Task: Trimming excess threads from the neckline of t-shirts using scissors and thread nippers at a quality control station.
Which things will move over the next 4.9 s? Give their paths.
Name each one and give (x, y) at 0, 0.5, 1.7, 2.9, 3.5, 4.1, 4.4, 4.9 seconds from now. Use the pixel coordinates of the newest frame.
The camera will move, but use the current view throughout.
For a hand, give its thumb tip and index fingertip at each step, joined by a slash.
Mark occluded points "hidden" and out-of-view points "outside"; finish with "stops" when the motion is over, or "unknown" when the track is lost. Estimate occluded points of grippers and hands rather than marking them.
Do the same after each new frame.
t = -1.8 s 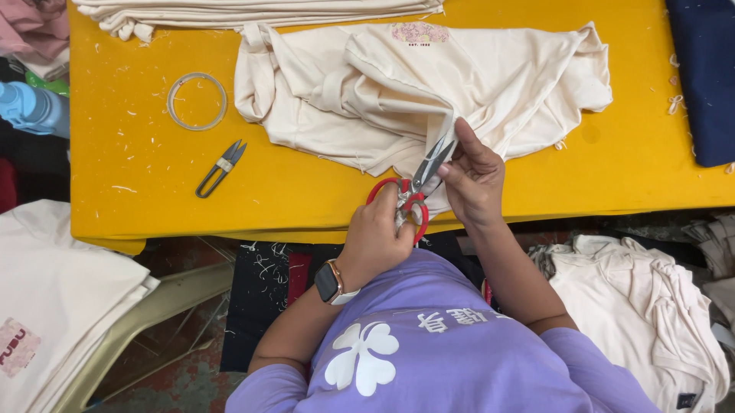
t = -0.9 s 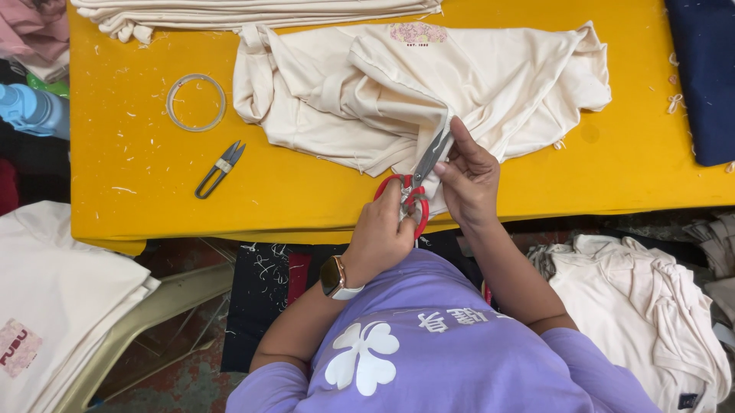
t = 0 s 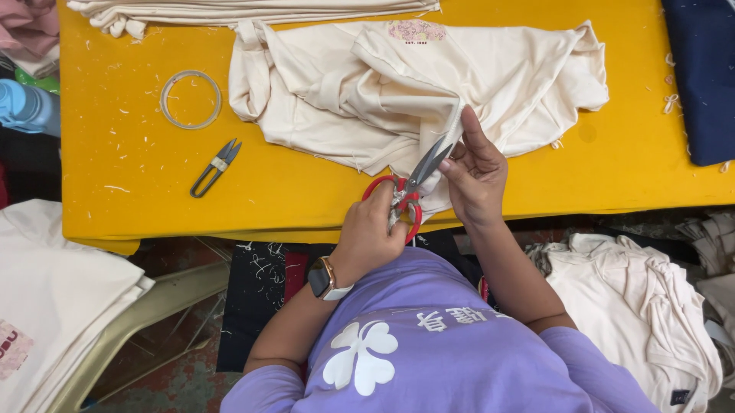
red-handled scissors: (409, 187) (410, 187) (405, 163) (399, 198) (406, 189) stops
left hand: (395, 225)/(401, 194) (396, 225)/(403, 193) (422, 189)/(406, 158) (384, 229)/(387, 205) (394, 221)/(396, 191) (398, 221)/(402, 190) (395, 226)/(400, 198) (403, 221)/(408, 194)
right hand: (437, 165)/(469, 115) (435, 165)/(465, 116) (454, 148)/(459, 135) (438, 160)/(473, 107) (428, 168)/(460, 118) (430, 171)/(458, 124) (439, 167)/(459, 131) (446, 169)/(463, 130)

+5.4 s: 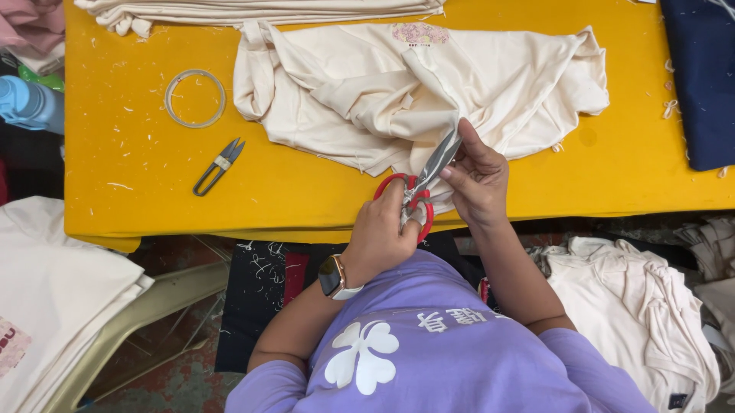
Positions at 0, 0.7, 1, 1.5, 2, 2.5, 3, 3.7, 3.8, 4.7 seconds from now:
red-handled scissors: (418, 187) (416, 185) (411, 187) (410, 186) (410, 187) (411, 186) (405, 192) (403, 192) (404, 192) (414, 184)
left hand: (409, 220)/(411, 186) (404, 217)/(407, 184) (399, 219)/(402, 190) (397, 220)/(401, 190) (397, 218)/(402, 190) (398, 218)/(400, 190) (389, 223)/(394, 197) (391, 226)/(393, 199) (392, 227)/(394, 198) (400, 220)/(403, 188)
right hand: (441, 173)/(465, 126) (440, 166)/(466, 119) (443, 160)/(466, 122) (440, 162)/(471, 113) (444, 160)/(473, 118) (442, 160)/(472, 114) (442, 160)/(450, 116) (441, 159)/(468, 107) (440, 161)/(468, 106) (441, 164)/(466, 119)

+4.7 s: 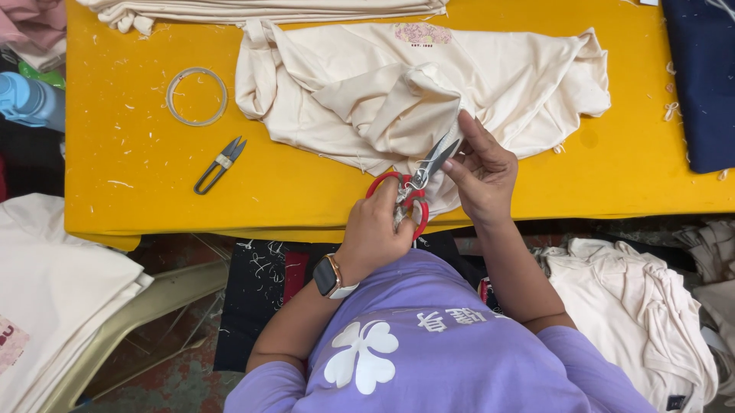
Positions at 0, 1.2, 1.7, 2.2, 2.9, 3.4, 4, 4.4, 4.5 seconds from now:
left hand: (401, 219)/(404, 188) (410, 217)/(411, 185) (404, 218)/(409, 188) (398, 225)/(400, 196) (402, 220)/(406, 193) (406, 218)/(413, 188) (409, 218)/(414, 185) (410, 218)/(413, 181) (414, 215)/(415, 178)
right hand: (443, 164)/(468, 119) (438, 169)/(466, 117) (450, 153)/(463, 122) (442, 159)/(473, 103) (449, 157)/(474, 117) stops

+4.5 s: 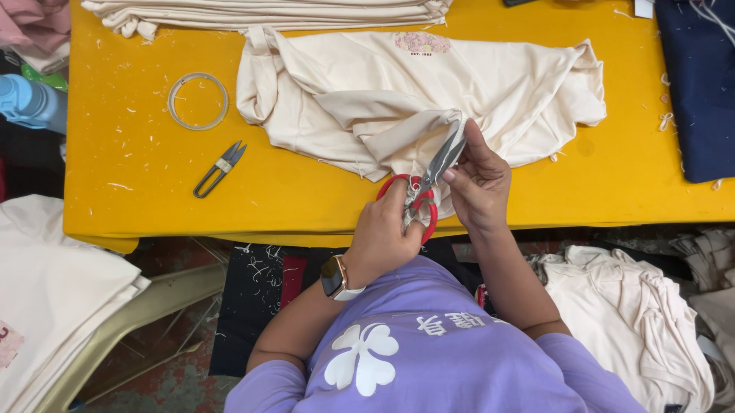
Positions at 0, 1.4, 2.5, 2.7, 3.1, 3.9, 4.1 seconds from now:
red-handled scissors: (423, 185) (420, 185) (417, 182) (416, 180) (391, 167) (402, 181) (410, 191)
left hand: (412, 222)/(414, 185) (411, 222)/(413, 187) (406, 215)/(409, 183) (407, 214)/(411, 180) (401, 201)/(407, 167) (398, 218)/(403, 189) (404, 223)/(407, 193)
right hand: (443, 174)/(472, 126) (437, 173)/(465, 132) (435, 178)/(462, 143) (436, 178)/(458, 148) (435, 175)/(463, 133) stops

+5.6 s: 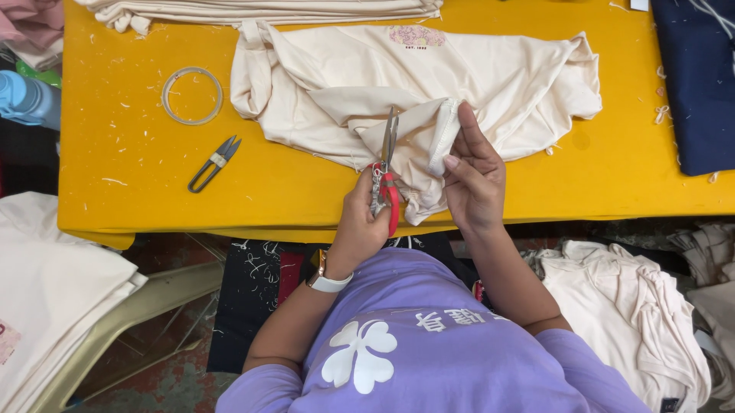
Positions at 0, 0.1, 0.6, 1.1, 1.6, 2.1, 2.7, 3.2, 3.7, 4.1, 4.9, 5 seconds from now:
red-handled scissors: (385, 174) (390, 178) (409, 191) (403, 191) (400, 187) (410, 189) (374, 140) (277, 56) (283, 100) (358, 170) (369, 167) (376, 177)
cream t-shirt with pink logo: (417, 100) (418, 100) (417, 100) (417, 99) (416, 100) (414, 100) (417, 98) (443, 109) (440, 84) (434, 80) (427, 91) (426, 91)
left hand: (384, 207)/(394, 176) (388, 210)/(397, 177) (396, 225)/(404, 194) (396, 223)/(401, 197) (390, 220)/(395, 190) (396, 224)/(403, 193) (384, 167)/(387, 138) (304, 81)/(292, 48) (328, 129)/(314, 109) (390, 176)/(384, 171) (403, 173)/(386, 161) (405, 177)/(388, 166)
right hand: (445, 160)/(465, 109) (442, 163)/(466, 109) (436, 169)/(473, 118) (436, 168)/(471, 119) (445, 162)/(475, 108) (437, 168)/(471, 114) (447, 157)/(469, 103) (431, 216)/(433, 200) unknown

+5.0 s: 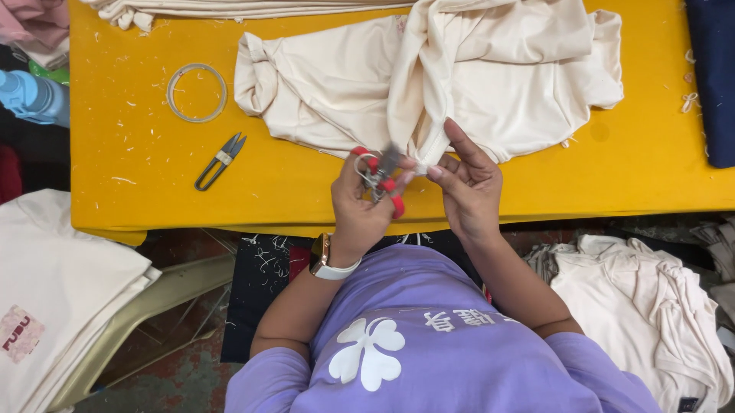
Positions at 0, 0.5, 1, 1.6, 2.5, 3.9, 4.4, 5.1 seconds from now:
red-handled scissors: (380, 176) (373, 170) (361, 189) (371, 185) (363, 168) (369, 159) (377, 190) (372, 195)
left hand: (410, 175)/(392, 165) (409, 175)/(387, 162) (358, 197)/(352, 177) (356, 196)/(358, 181) (392, 176)/(379, 162) (401, 180)/(378, 163) (399, 201)/(385, 190) (391, 209)/(382, 197)
right hand: (428, 172)/(450, 126) (427, 170)/(445, 129) (429, 168)/(447, 128) (426, 169)/(451, 131) (421, 173)/(440, 133) (411, 182)/(429, 142) (424, 172)/(439, 126) (433, 165)/(449, 121)

